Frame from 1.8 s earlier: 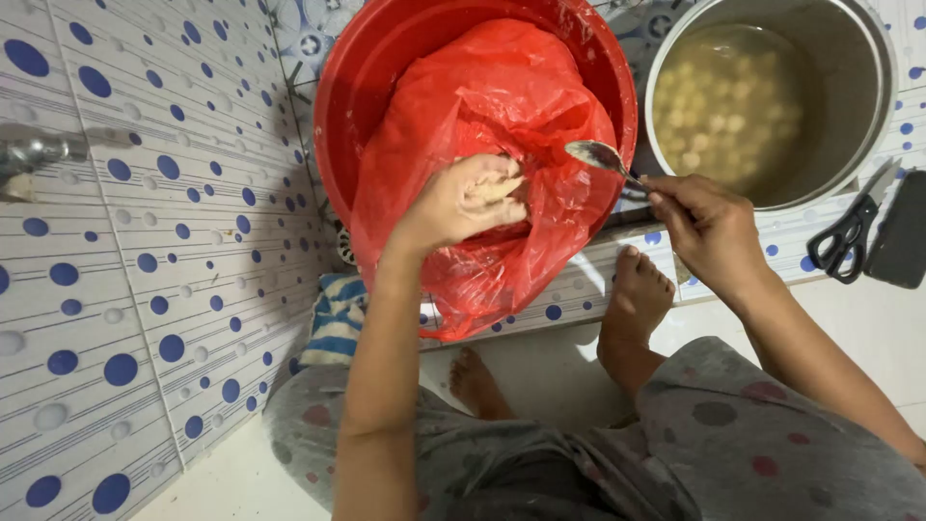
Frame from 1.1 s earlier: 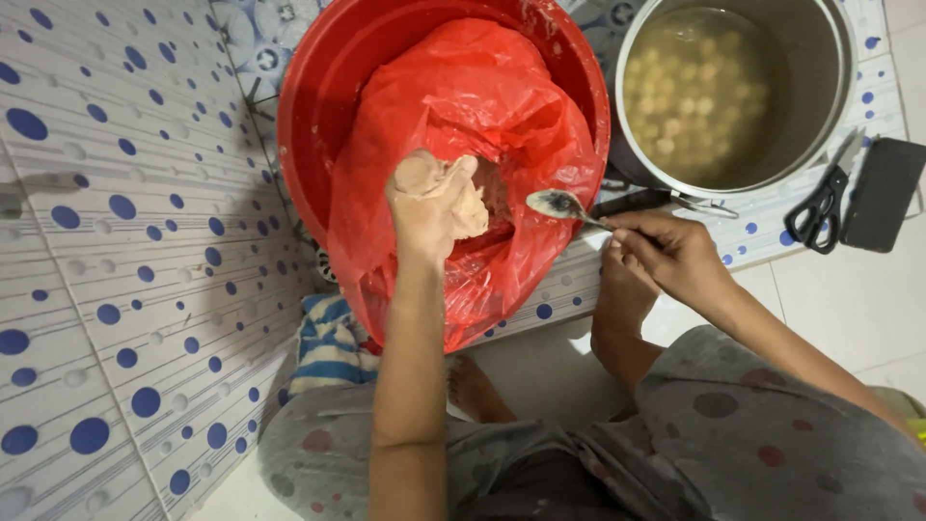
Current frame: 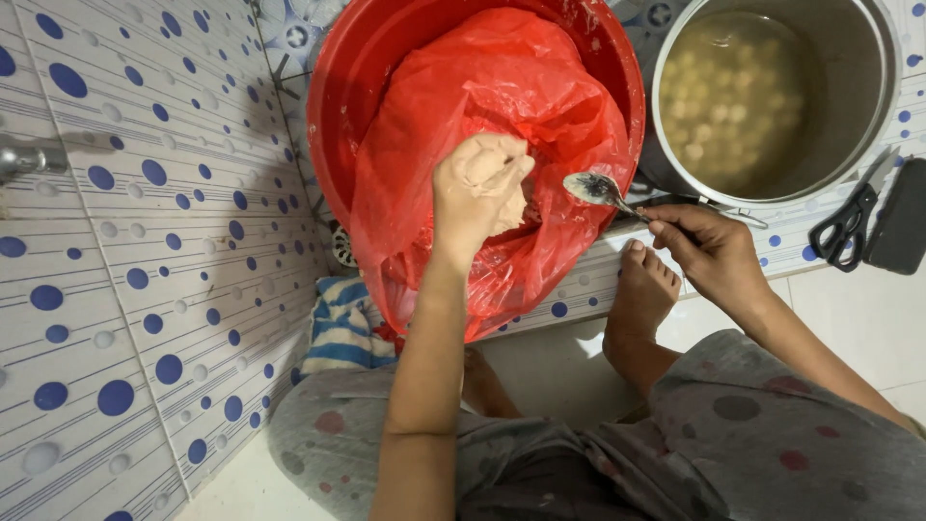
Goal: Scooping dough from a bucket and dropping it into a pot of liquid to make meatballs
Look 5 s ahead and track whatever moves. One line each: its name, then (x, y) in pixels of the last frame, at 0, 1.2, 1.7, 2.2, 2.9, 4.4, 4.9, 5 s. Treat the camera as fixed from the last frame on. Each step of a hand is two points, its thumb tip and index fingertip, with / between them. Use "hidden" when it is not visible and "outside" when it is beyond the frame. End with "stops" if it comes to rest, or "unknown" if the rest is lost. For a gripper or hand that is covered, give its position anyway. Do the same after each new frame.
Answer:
metal spoon: (611, 198) (608, 146) (536, 159) (694, 134) (751, 94) (774, 124) (733, 118) (728, 119)
handful of beige dough: (498, 188) (505, 181) (502, 178) (500, 180) (440, 186) (507, 199) (519, 193) (517, 191)
small dough ball: hidden hidden (502, 157) (670, 114) hidden hidden hidden hidden
left hand: (539, 163)/(525, 152) (542, 164)/(533, 138) (515, 165)/(513, 165) (511, 176)/(510, 176) (458, 202)/(444, 198) (533, 174)/(521, 157) (542, 158)/(535, 164) (548, 166)/(536, 154)
right hand: (650, 221)/(642, 209) (655, 186)/(647, 168) (577, 187)/(567, 188) (728, 167)/(724, 177) (764, 115)/(761, 107) (804, 157)/(797, 141) (763, 152)/(759, 143) (758, 154)/(756, 146)

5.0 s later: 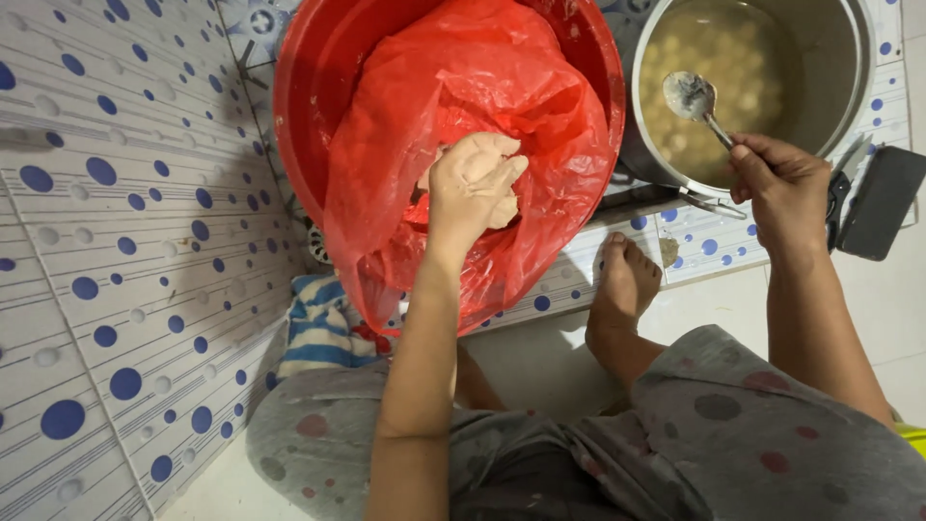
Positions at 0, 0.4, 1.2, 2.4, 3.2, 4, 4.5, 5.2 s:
metal spoon: (705, 111) (701, 109) (531, 176) (584, 182) (767, 231) outside outside (646, 183)
handful of beige dough: (493, 188) (488, 189) (485, 184) (506, 193) (457, 191) (496, 248) (469, 230) (489, 180)
left hand: (525, 163)/(512, 151) (486, 150)/(493, 184) (501, 172)/(500, 164) (512, 146)/(495, 159) (487, 164)/(451, 177) (526, 209)/(508, 199) (486, 169)/(479, 225) (508, 160)/(497, 143)
right hand: (734, 147)/(732, 139) (735, 147)/(730, 139) (573, 198)/(560, 192) (627, 207)/(611, 189) (791, 280)/(783, 263) outside outside (675, 228)/(671, 213)

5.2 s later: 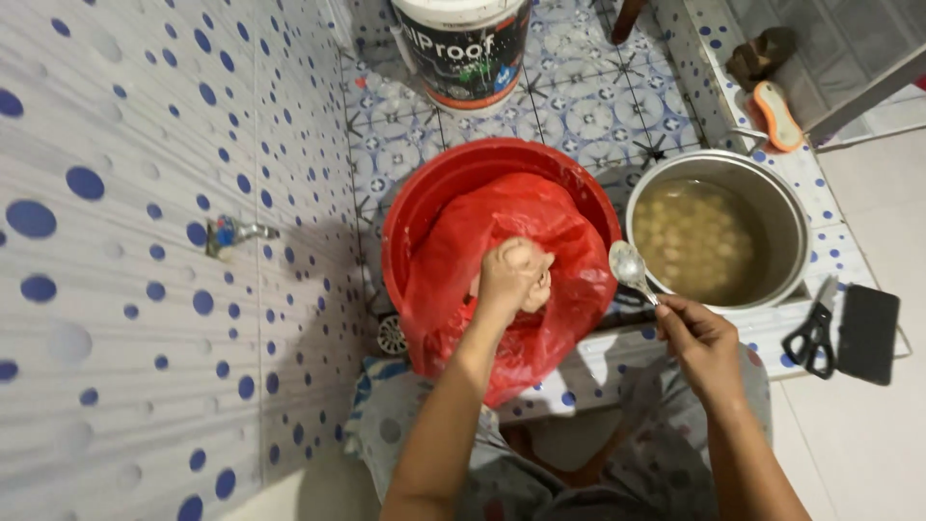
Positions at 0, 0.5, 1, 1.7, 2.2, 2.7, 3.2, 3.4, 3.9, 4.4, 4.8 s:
metal spoon: (637, 278) (610, 264) (590, 242) (542, 267) (688, 253) (607, 278) (561, 302) (569, 321) (587, 327) (591, 318) (591, 316)
handful of beige dough: (530, 275) (511, 270) (517, 277) (513, 283) (515, 283) (528, 285) (524, 278) (499, 264) (514, 279) (508, 276) (504, 280)
small dough ball: hidden hidden hidden (520, 268) (670, 243) hidden hidden hidden hidden hidden hidden
left hand: (543, 262)/(536, 251) (536, 254)/(531, 243) (535, 251)/(531, 256) (522, 278)/(522, 275) (533, 270)/(525, 279) (552, 265)/(521, 273) (547, 266)/(542, 261) (531, 260)/(514, 258) (529, 263)/(531, 257) (523, 251)/(521, 275) (533, 273)/(525, 278)
right hand: (661, 308)/(657, 298) (634, 293)/(627, 283) (613, 270)/(606, 257) (566, 292)/(556, 281) (698, 269)/(696, 263) (634, 307)/(628, 296) (586, 317)/(575, 305) (595, 334)/(584, 324) (614, 345)/(605, 333) (617, 340)/(608, 329) (617, 337)/(609, 327)

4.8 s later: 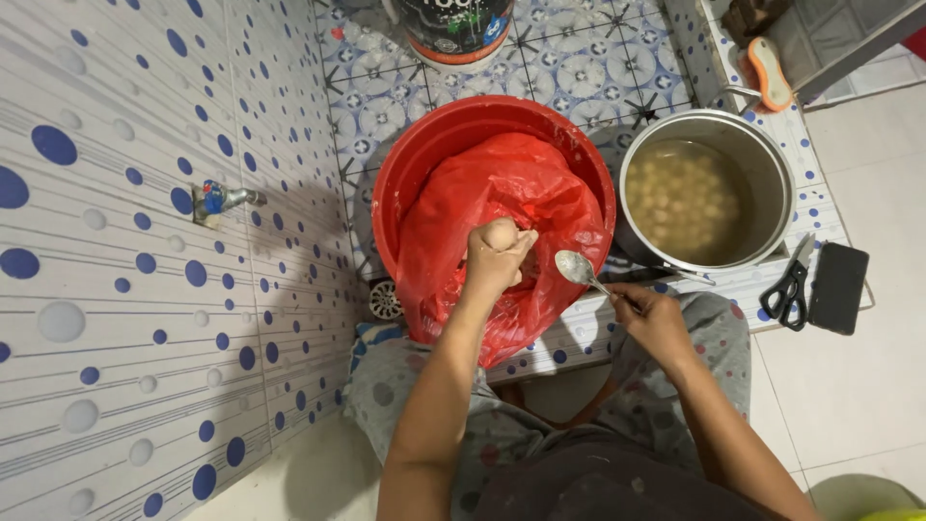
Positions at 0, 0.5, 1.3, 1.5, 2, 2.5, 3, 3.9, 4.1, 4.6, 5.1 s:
metal spoon: (587, 276) (589, 273) (580, 221) (540, 217) (553, 252) (690, 218) (547, 283) (608, 263) (608, 268) (628, 315) (647, 290)
handful of beige dough: (502, 243) (508, 247) (507, 241) (505, 252) (504, 251) (506, 245) (522, 251) (458, 237) (467, 244) (484, 259) (515, 247)
small dough ball: hidden hidden hidden (503, 232) (534, 241) hidden hidden hidden hidden hidden hidden
left hand: (531, 235)/(523, 241) (549, 238)/(538, 230) (539, 238)/(528, 224) (528, 237)/(521, 246) (518, 246)/(515, 244) (521, 238)/(516, 246) (535, 229)/(527, 233) (508, 225)/(484, 240) (470, 212)/(475, 216) (499, 242)/(490, 247) (558, 243)/(540, 258)
right hand: (612, 297)/(605, 287) (617, 294)/(608, 285) (610, 254)/(599, 240) (584, 248)/(567, 242) (588, 269)/(575, 258) (699, 232)/(700, 226) (579, 292)/(568, 289) (642, 292)/(634, 278) (647, 296)/(635, 288) (666, 341)/(657, 330) (682, 320)/(672, 307)

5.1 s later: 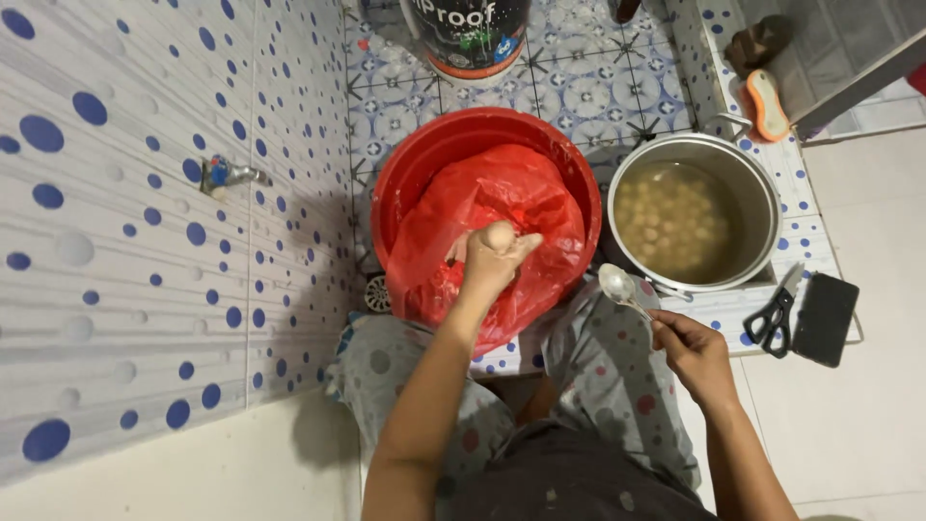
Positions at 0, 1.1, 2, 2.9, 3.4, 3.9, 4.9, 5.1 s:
metal spoon: (627, 295) (540, 220) (644, 230) (551, 268) (510, 273) (578, 231) (583, 252) (582, 251)
handful of beige dough: (499, 240) (498, 237) (496, 249) (519, 237) (496, 250) (473, 243) (481, 237) (487, 240)
small dough ball: hidden (500, 230) (627, 220) hidden hidden hidden hidden hidden
left hand: (541, 240)/(522, 253) (537, 240)/(523, 231) (515, 241)/(509, 247) (545, 244)/(543, 239) (479, 214)/(492, 225) (481, 216)/(475, 214) (526, 238)/(504, 241) (506, 228)/(506, 229)
right hand: (657, 326)/(649, 313) (579, 256)/(564, 242) (664, 249)/(659, 239) (562, 273)/(554, 270) (555, 304)/(534, 292) (598, 260)/(590, 242) (597, 278)/(592, 264) (596, 278)/(592, 264)

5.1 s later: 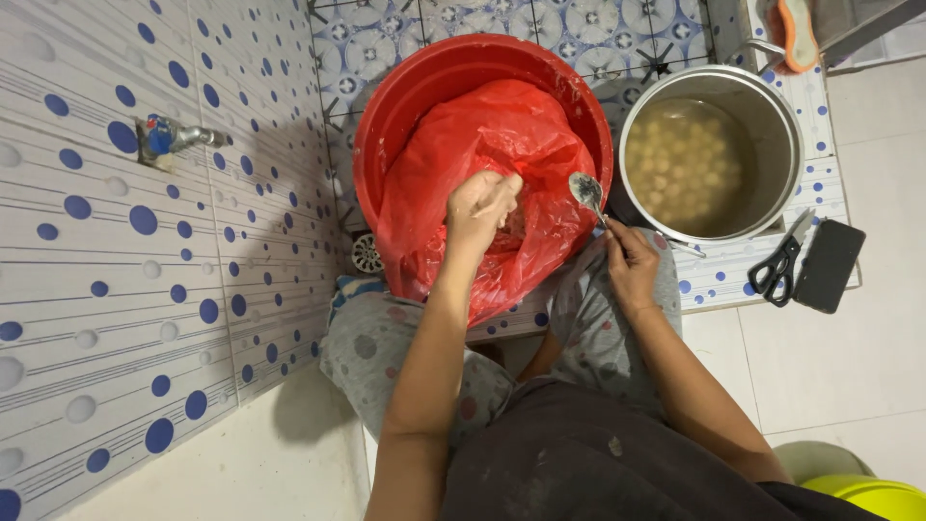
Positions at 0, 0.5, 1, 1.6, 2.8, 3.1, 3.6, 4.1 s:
metal spoon: (593, 203) (602, 189) (528, 175) (634, 193) (623, 200) stops
handful of beige dough: (492, 197) (491, 192) (492, 202) (502, 218) (490, 215) (478, 213) (469, 193) (473, 183)
small dough ball: hidden hidden (493, 188) (612, 177) hidden hidden hidden hidden
left hand: (514, 182)/(514, 183) (522, 183)/(510, 186) (523, 196)/(513, 199) (517, 214)/(516, 215) (500, 189)/(499, 198) (488, 177)/(483, 190) (465, 161)/(469, 174) (471, 166)/(461, 164)
right hand: (608, 232)/(605, 218) (619, 223)/(615, 208) (574, 213)/(560, 202) (661, 213)/(653, 199) (644, 230)/(638, 216) stops

